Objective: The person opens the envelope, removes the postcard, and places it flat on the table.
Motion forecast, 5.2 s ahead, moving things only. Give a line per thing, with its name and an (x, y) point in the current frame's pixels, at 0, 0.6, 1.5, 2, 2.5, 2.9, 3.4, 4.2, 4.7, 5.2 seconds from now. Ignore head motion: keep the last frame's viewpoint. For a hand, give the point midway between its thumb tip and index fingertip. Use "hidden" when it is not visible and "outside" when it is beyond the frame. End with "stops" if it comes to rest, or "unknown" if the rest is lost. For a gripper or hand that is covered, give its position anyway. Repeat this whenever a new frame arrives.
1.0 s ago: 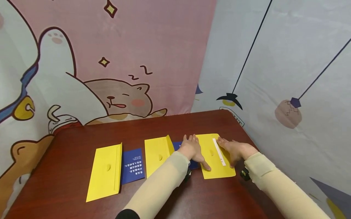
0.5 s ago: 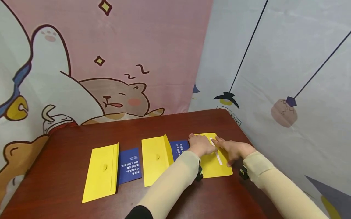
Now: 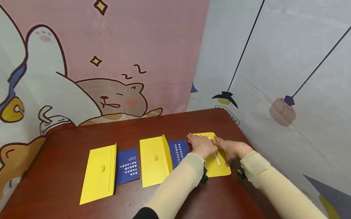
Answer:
white postcard: (217, 158) (217, 158) (216, 159) (216, 158) (216, 152) (216, 151) (217, 151) (218, 151) (222, 151) (223, 151)
right hand: (222, 154) (219, 147) (217, 148) (217, 147) (219, 151) (221, 146) (223, 142) (224, 146) (228, 146) (231, 145)

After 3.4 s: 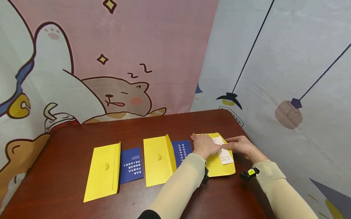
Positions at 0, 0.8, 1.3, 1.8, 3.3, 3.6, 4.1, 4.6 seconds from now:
white postcard: (223, 152) (225, 152) (228, 152) (229, 152) (244, 147) (244, 149) (240, 152) (238, 153)
left hand: (218, 142) (218, 143) (218, 143) (217, 144) (218, 149) stops
right hand: (228, 144) (228, 147) (232, 147) (235, 146) (251, 144) (252, 145) (249, 147) (249, 150)

